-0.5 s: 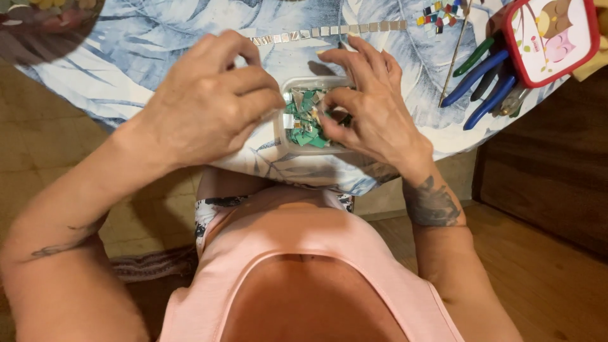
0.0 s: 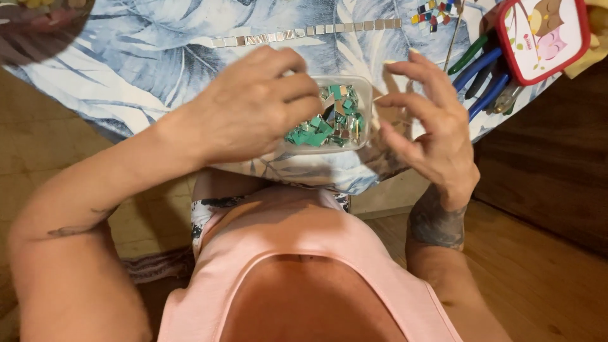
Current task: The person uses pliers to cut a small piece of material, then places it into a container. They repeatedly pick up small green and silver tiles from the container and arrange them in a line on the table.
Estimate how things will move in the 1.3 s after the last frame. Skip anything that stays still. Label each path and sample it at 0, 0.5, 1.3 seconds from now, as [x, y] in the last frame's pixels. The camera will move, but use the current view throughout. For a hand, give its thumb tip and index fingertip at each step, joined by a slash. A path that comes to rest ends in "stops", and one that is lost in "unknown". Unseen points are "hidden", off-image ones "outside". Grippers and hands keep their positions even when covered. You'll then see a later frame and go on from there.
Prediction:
left hand: [298, 102]/[312, 102] [307, 116]/[325, 116] [290, 109]/[302, 105]
right hand: [379, 119]/[384, 104] [360, 105]/[358, 96] [335, 102]/[337, 95]

